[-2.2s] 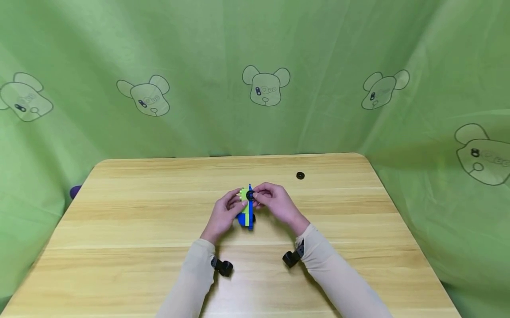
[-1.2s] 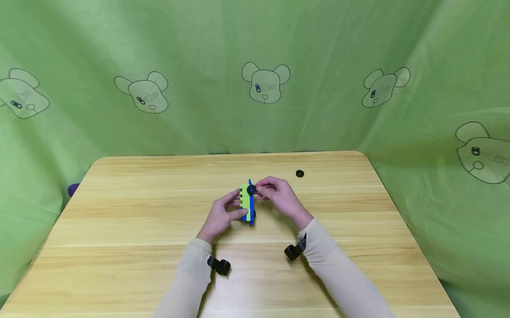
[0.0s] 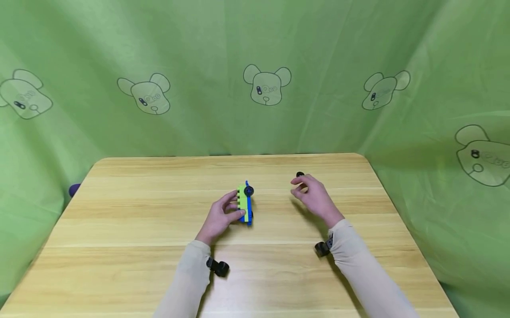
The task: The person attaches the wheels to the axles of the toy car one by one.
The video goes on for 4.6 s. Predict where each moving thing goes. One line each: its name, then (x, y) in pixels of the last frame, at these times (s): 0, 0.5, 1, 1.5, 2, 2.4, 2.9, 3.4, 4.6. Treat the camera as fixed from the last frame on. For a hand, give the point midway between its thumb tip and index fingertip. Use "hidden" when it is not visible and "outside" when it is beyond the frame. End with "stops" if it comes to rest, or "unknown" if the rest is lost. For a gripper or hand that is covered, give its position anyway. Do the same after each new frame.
black toy wheel: (300, 174) (300, 174) (300, 174) (301, 174) (302, 177) (302, 180) (295, 183) (288, 190) (271, 204)
right hand: (303, 186) (311, 180) (311, 173) (310, 175) (313, 177) (312, 180) (306, 183) (298, 190) (282, 204)

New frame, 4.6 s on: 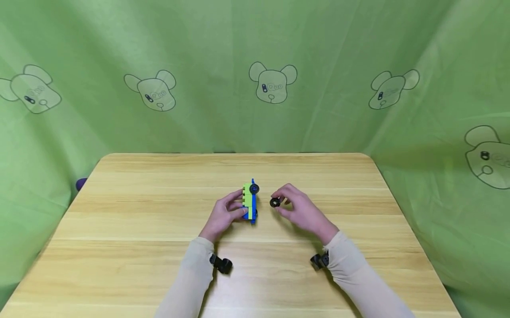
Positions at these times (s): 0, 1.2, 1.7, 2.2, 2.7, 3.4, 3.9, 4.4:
black toy wheel: (275, 202) (260, 212) (255, 213) (255, 212) (252, 212) (253, 213) (254, 213) (253, 218)
right hand: (286, 203) (270, 213) (267, 214) (265, 212) (267, 206) (267, 205) (267, 207) (271, 198)

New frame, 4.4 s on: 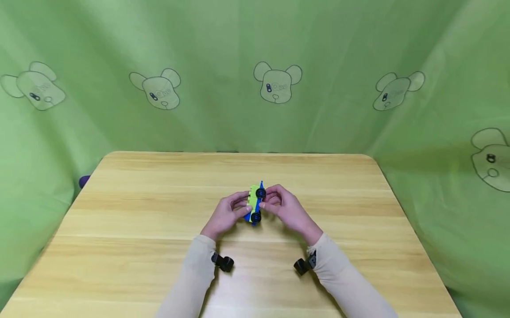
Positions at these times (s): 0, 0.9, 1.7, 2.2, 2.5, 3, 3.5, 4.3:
blue and green toy car: (255, 204) (257, 204) (254, 208) (257, 205) (256, 202) (257, 198) (258, 192) (256, 176)
black toy wheel: (261, 193) (265, 202) (266, 216) (268, 213) (267, 211) (268, 207) (268, 201) (266, 184)
black toy wheel: (256, 217) (252, 220) (244, 221) (244, 215) (244, 211) (245, 208) (246, 201) (246, 184)
left hand: (265, 199) (266, 201) (265, 205) (259, 200) (257, 198) (255, 197) (256, 190) (255, 176)
right hand: (275, 198) (279, 190) (279, 202) (282, 201) (282, 200) (283, 197) (284, 190) (282, 175)

